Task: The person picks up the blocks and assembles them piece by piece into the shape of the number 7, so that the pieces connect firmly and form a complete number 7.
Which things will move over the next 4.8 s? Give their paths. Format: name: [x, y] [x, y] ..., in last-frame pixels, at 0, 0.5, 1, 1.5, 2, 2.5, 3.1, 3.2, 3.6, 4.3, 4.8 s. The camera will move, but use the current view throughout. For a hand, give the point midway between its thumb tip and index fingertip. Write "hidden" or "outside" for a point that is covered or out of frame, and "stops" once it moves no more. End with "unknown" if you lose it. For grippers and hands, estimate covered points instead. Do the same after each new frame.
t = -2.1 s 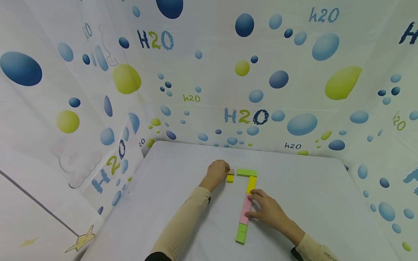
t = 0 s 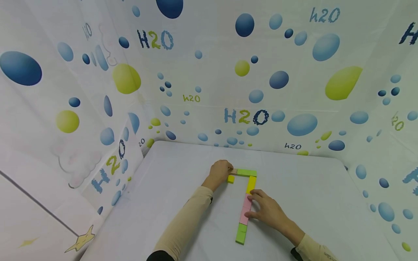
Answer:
small yellow block: [231, 178] [231, 178] [231, 178] [231, 180] [231, 179] [230, 179] [228, 180] [227, 180] [225, 179] [222, 178] [221, 176]
left hand: [226, 169] [227, 168] [229, 174] [229, 178] [227, 179] [226, 180] [223, 180] [223, 180] [221, 180] [218, 178] [216, 177]

